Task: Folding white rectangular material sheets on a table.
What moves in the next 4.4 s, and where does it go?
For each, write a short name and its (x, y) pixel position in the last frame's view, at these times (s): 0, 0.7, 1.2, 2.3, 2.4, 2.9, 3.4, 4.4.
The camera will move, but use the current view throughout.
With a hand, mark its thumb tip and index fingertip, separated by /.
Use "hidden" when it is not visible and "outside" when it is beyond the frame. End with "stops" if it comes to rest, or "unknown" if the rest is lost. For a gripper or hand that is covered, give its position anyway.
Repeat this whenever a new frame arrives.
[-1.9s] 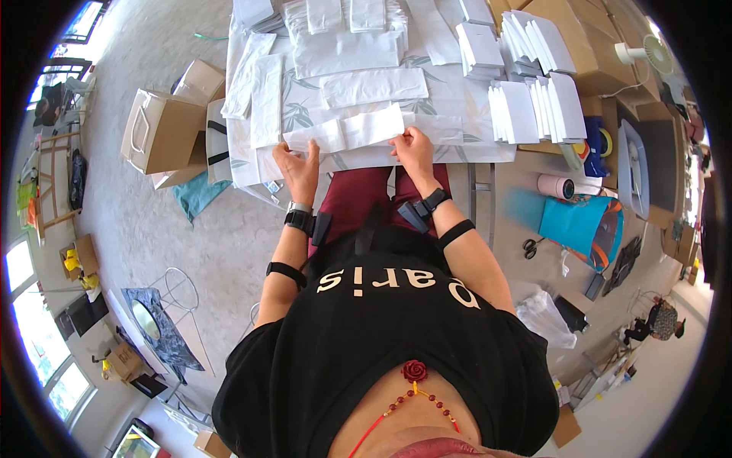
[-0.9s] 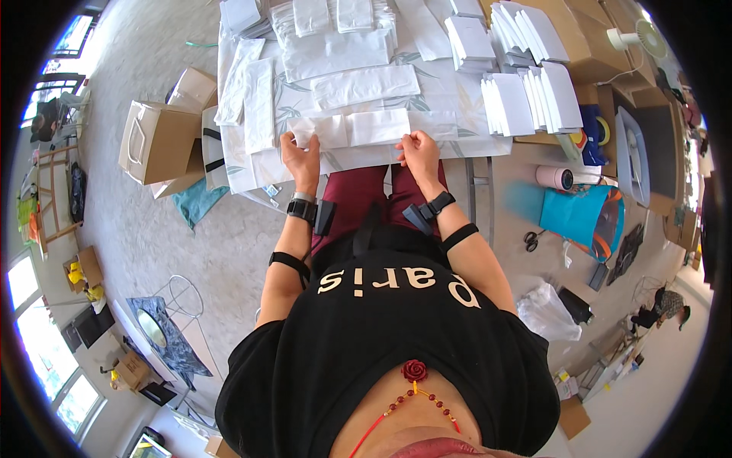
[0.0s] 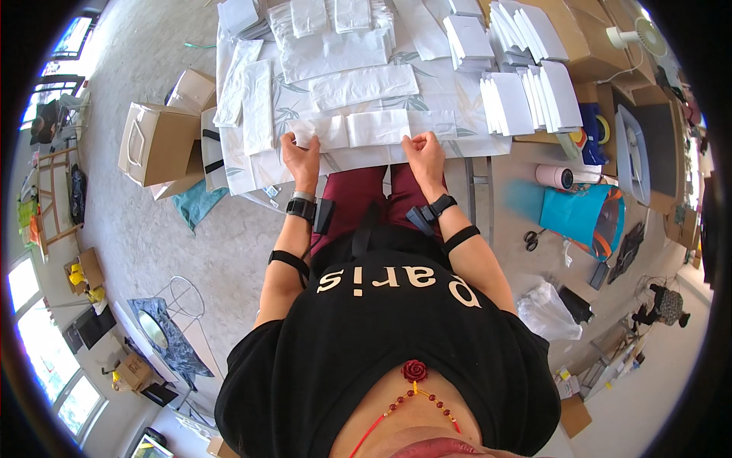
long white material strip: (349, 129) (347, 131) (355, 127) (343, 129) (341, 129) (349, 130) (347, 131) (327, 133)
left hand: (315, 137)/(296, 136) (307, 135)/(295, 136) (352, 147)/(337, 103) (375, 126)/(376, 114) (375, 126)/(376, 113) (396, 135)/(397, 114) (399, 138)/(400, 115) (375, 116)/(378, 117)
right hand: (407, 137)/(415, 139) (382, 134)/(381, 123) (383, 132)/(381, 120) (385, 125)/(383, 116) (389, 124)/(387, 114) (442, 127)/(456, 120) (439, 120)/(446, 119) (385, 123)/(394, 107)

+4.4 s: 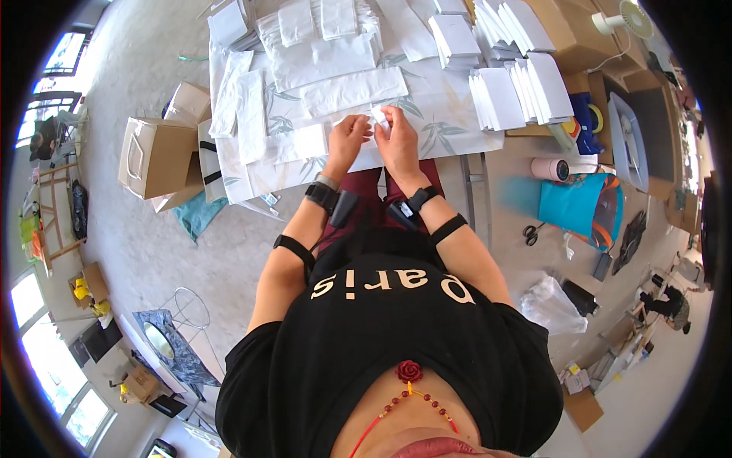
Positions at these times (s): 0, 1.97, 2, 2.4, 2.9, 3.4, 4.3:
long white material strip: (320, 139) (361, 131) (370, 130) (334, 136) (335, 136) (329, 141) (373, 120)
left hand: (366, 119)/(370, 120) (364, 140)/(359, 121) (370, 146)/(365, 122) (381, 165)/(369, 130) (275, 156)/(255, 158) (315, 137)/(304, 135) (331, 151)/(316, 136)
right hand: (376, 125)/(384, 109) (397, 139)/(393, 115) (397, 139)/(393, 115) (397, 139)/(392, 114) (396, 137)/(397, 106) (317, 134)/(329, 127) (428, 103)/(427, 100)

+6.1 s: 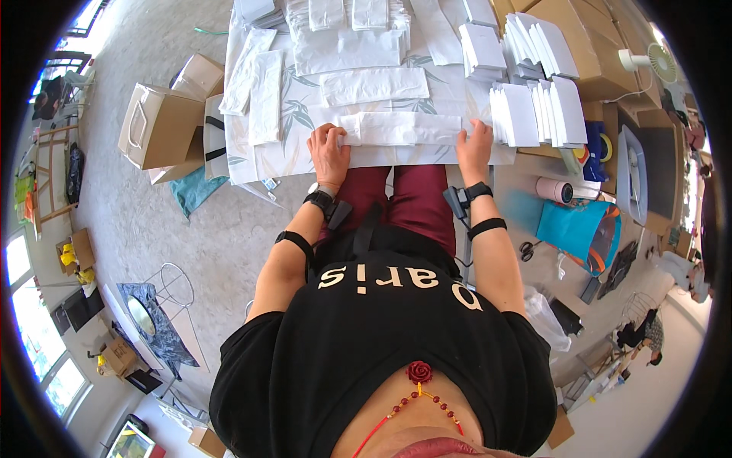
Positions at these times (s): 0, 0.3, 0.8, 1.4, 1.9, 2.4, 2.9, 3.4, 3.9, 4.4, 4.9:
long white material strip: (398, 128) (378, 129) (365, 129) (362, 127) (360, 125) (388, 129) (387, 126) (386, 127) (395, 127) (389, 124) (400, 96)
left hand: (344, 145)/(343, 133) (343, 146)/(342, 133) (338, 142)/(336, 132) (338, 128)/(333, 122) (348, 126)/(344, 118) (378, 126)/(371, 124) (364, 115)/(368, 115) (362, 125)/(352, 108) (395, 157)/(387, 118) (388, 120)/(389, 106) (401, 92)/(398, 90)
right hand: (462, 132)/(467, 125) (386, 124)/(387, 116) (370, 132)/(368, 121) (364, 138)/(361, 116) (362, 139)/(361, 117) (398, 122)/(399, 111) (406, 127)/(414, 113) (407, 128)/(414, 114) (408, 128)/(413, 114) (393, 133)/(393, 126) (385, 133)/(385, 127)

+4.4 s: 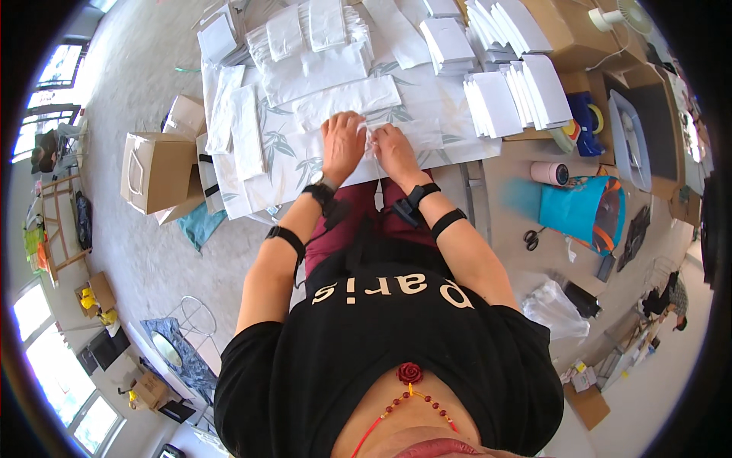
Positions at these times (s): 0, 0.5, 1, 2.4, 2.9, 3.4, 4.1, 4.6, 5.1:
long white material strip: (369, 137) (376, 106) (386, 109) (346, 142) (349, 145) (348, 146) (341, 148) (344, 146) (347, 145)
left hand: (367, 134)/(365, 120) (377, 102)/(374, 100) (383, 92)/(376, 93) (333, 136)/(331, 131) (345, 142)/(343, 137) (342, 143)/(339, 139) (326, 142)/(323, 138) (342, 143)/(339, 137) (343, 143)/(339, 136)
right hand: (375, 145)/(374, 138) (368, 146)/(367, 139) (375, 141)/(372, 137) (362, 140)/(362, 133) (352, 142)/(355, 139) (352, 143)/(353, 141) (352, 145)/(357, 139) (346, 145)/(352, 137) (353, 141)/(354, 137)

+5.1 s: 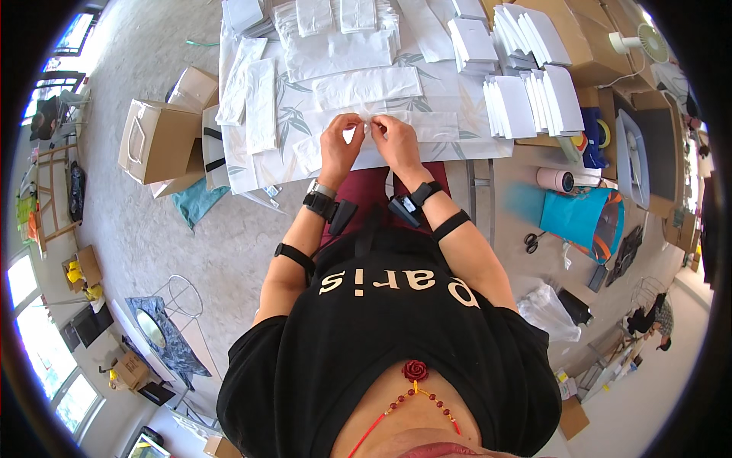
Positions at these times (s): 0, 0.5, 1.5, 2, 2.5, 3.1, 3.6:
long white material strip: (366, 128) (362, 129) (363, 123) (369, 121) (362, 130) (338, 142) (342, 140)
left hand: (362, 125)/(359, 119) (347, 122)/(346, 116) (363, 132)/(360, 122) (371, 128)/(366, 121) (349, 123)/(347, 119) (294, 171)/(286, 173) (307, 162)/(294, 171)
right hand: (373, 125)/(373, 122) (376, 125)/(377, 124) (380, 124)/(379, 128) (377, 124)/(377, 127) (382, 123)/(381, 124) (389, 126)/(393, 128) (395, 121)/(397, 124)

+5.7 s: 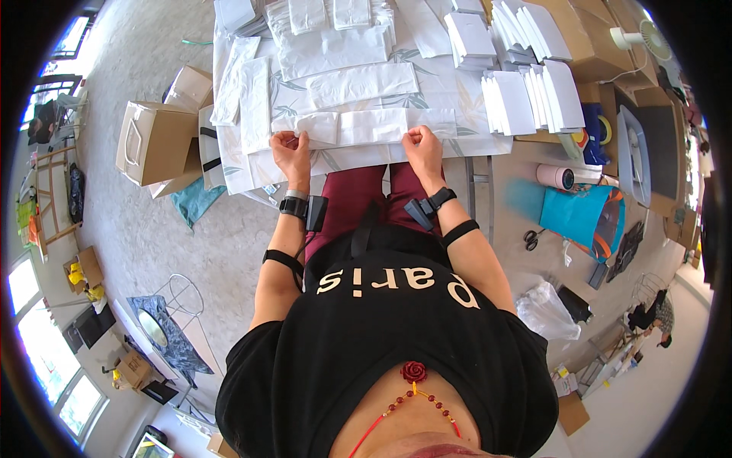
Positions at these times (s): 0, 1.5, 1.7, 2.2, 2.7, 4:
long white material strip: (347, 127) (334, 130) (348, 128) (326, 129) (339, 129) (350, 127)
right hand: (405, 135)/(410, 134) (376, 131)/(375, 124) (377, 131)/(376, 123) (380, 129)/(383, 116) (439, 122)/(450, 113) (446, 117)/(458, 104)

